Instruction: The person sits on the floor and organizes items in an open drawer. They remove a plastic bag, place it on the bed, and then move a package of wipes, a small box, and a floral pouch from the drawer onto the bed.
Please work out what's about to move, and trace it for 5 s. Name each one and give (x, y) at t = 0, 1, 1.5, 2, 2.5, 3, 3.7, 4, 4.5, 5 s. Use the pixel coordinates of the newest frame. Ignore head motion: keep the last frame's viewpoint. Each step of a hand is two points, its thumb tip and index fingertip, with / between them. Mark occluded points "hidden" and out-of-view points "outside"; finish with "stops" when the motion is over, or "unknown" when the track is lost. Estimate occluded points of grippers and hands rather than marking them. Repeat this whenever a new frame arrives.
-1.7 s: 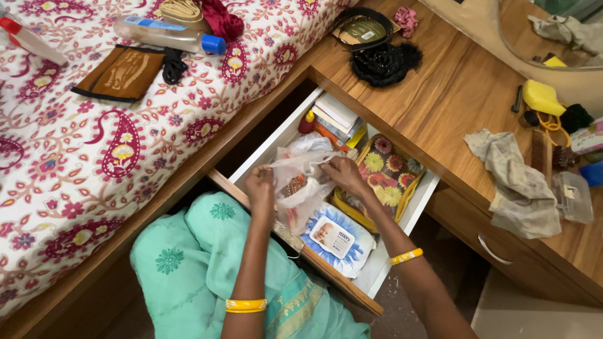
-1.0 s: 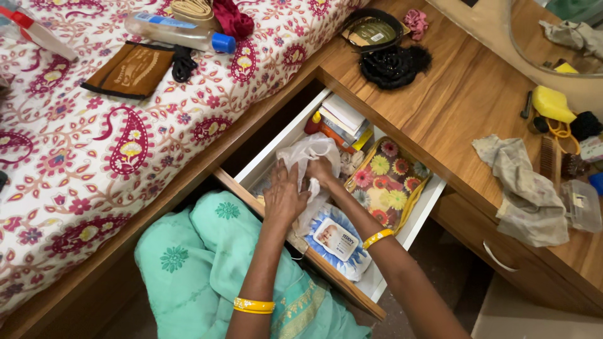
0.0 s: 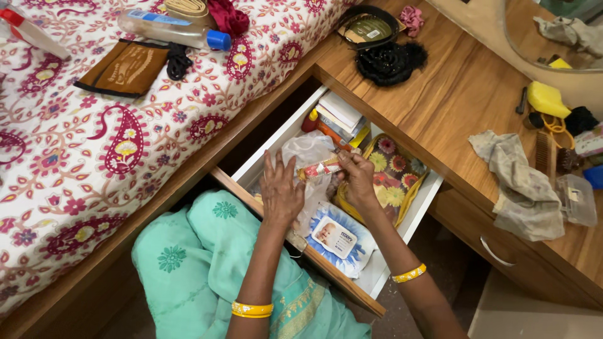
translucent white plastic bag: (309, 179) (298, 174) (298, 174) (298, 174) (303, 176) (302, 177) (298, 186) (298, 189) (295, 186) (303, 191)
small red and yellow box: (319, 169) (315, 173) (314, 171) (312, 171) (314, 168) (326, 163) (307, 184) (297, 175) (293, 179) (298, 193)
left hand: (304, 184)/(293, 157) (302, 189)/(298, 167) (304, 187)/(299, 168) (312, 190)/(301, 174) (301, 185)/(292, 167) (307, 190)/(297, 168) (287, 188)/(287, 169) (287, 185)/(284, 167) (277, 178)/(278, 160) (287, 168)/(279, 138)
right hand: (342, 156)/(339, 156) (332, 168)/(325, 165) (331, 168)/(325, 158) (321, 176)/(316, 169) (324, 172)/(321, 167) (334, 164)/(332, 161) (312, 195)/(313, 187) (304, 178)/(306, 175) (308, 194)/(301, 184) (302, 241)/(297, 221)

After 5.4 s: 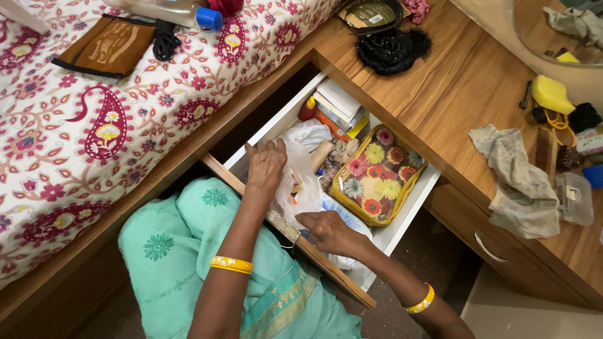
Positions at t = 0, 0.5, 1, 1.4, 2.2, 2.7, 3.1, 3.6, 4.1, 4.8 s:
translucent white plastic bag: (296, 186) (296, 188) (309, 172) (300, 189) (307, 193) (309, 179) (310, 179) (300, 178) (308, 164) (314, 167)
left hand: (274, 155)/(278, 140) (273, 144)/(276, 140) (273, 134)/(265, 133) (276, 146)/(276, 140) (310, 173)/(302, 154) (299, 199)/(288, 141) (296, 173)/(290, 168) (288, 153)/(283, 150) (292, 167)/(285, 168) (301, 174)/(298, 171)
right hand: (313, 229)/(297, 216) (323, 208)/(314, 203) (374, 150)/(367, 140) (334, 170)/(332, 161) (305, 159)/(298, 147) (318, 141)/(313, 135) (322, 126)/(316, 130) (300, 167)/(304, 164) (309, 157)/(305, 153) (320, 162)/(310, 155)

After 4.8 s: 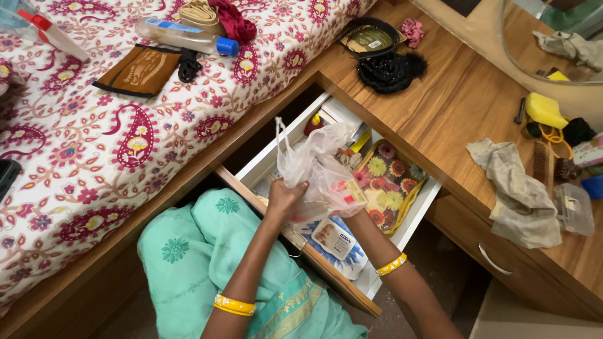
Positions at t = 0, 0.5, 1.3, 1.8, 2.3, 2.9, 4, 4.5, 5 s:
translucent white plastic bag: (318, 175) (295, 150) (314, 162) (303, 167) (321, 171) (312, 168) (298, 182) (306, 186) (303, 180)
left hand: (306, 183)/(303, 180) (283, 166)/(280, 167) (304, 178)/(297, 175) (308, 179)/(306, 170) (299, 176)/(297, 176) (300, 182)/(294, 164) (305, 173)/(303, 163) (292, 217)/(290, 156) (278, 180)/(277, 165)
right hand: (323, 170)/(315, 165) (336, 160)/(321, 167) (338, 171)/(331, 167) (330, 162)/(324, 163) (324, 182)/(331, 150) (304, 175)/(310, 160) (307, 186)/(299, 170) (296, 177)/(294, 164) (305, 180)/(304, 170)

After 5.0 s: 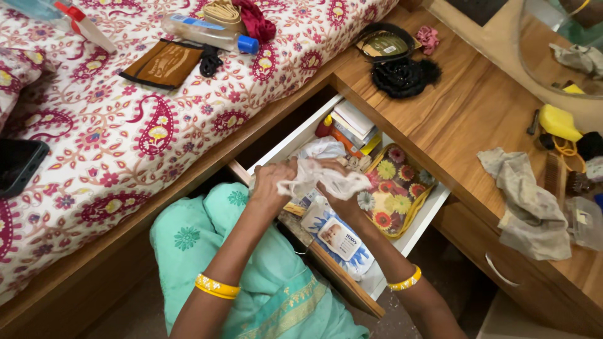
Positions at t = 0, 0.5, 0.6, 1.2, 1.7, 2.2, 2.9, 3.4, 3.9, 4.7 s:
translucent white plastic bag: (316, 179) (313, 157) (313, 162) (318, 171) (323, 174) (304, 202) (305, 209) (310, 215) (317, 206) (314, 211)
left hand: (291, 177)/(291, 162) (305, 169)/(301, 155) (309, 173)/(306, 162) (330, 189)/(292, 159) (297, 172)/(304, 168) (312, 184)/(315, 185) (306, 201)/(307, 199) (309, 204)/(308, 202) (314, 197)/(318, 192) (321, 183)/(316, 184)
right hand: (318, 179)/(317, 169) (338, 179)/(336, 171) (344, 176)/(338, 171) (332, 180)/(324, 176) (351, 178)/(349, 177) (326, 193)/(322, 189) (314, 222)/(313, 212) (319, 217)/(319, 214) (332, 197)/(324, 188) (326, 198)/(325, 187)

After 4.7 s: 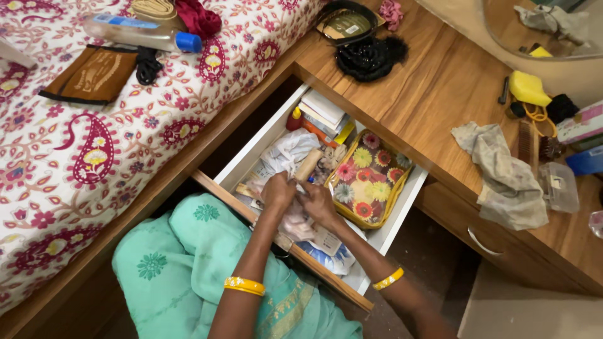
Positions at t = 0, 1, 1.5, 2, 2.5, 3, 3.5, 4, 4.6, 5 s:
translucent white plastic bag: (290, 209) (287, 195) (293, 206) (294, 207) (298, 201) (295, 203) stops
left hand: (294, 180)/(289, 181) (307, 199)/(306, 199) (313, 200)/(298, 196) (303, 199)/(298, 192) (296, 187)/(301, 185) (297, 193)/(296, 187) (292, 187)/(291, 179) (289, 190)/(287, 180) (291, 186)/(289, 179) (293, 191)/(288, 181)
right hand: (301, 195)/(299, 183) (305, 187)/(299, 179) (308, 181)/(299, 176) (304, 189)/(298, 183) (308, 175)/(308, 175) (305, 188)/(304, 184) (301, 183)/(294, 181) (291, 191)/(287, 182) (298, 180)/(290, 179) (299, 187)/(294, 183)

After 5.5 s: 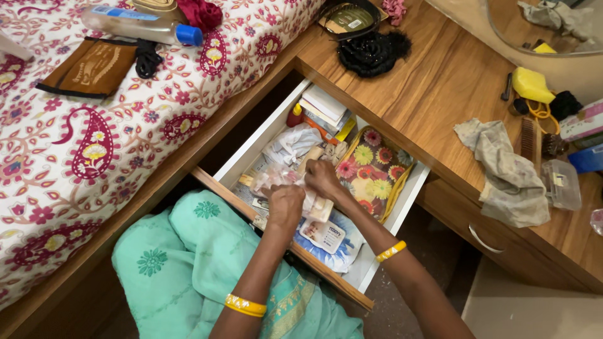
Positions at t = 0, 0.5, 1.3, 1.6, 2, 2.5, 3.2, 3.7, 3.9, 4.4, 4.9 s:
translucent white plastic bag: (292, 190) (288, 185) (295, 177) (271, 152) (205, 108) (97, 47) (97, 29) (91, 28) (95, 32) stops
left hand: (291, 197)/(292, 197) (289, 196)/(291, 199) (295, 188)/(285, 178) (281, 173)/(283, 165) (214, 139)/(217, 129) (127, 99)/(89, 69) (97, 96)/(72, 65) (114, 82)/(88, 55) (111, 77)/(98, 64) (201, 125)/(176, 79) (284, 187)/(275, 159)
right hand: (309, 172)/(309, 171) (310, 167)/(310, 163) (306, 179)/(312, 163) (294, 175)/(298, 154) (231, 163)/(233, 123) (136, 50)/(131, 39) (111, 60)/(132, 18) (106, 53)/(122, 36) (117, 56)/(128, 44) (297, 158)/(297, 149) (304, 203)/(312, 197)

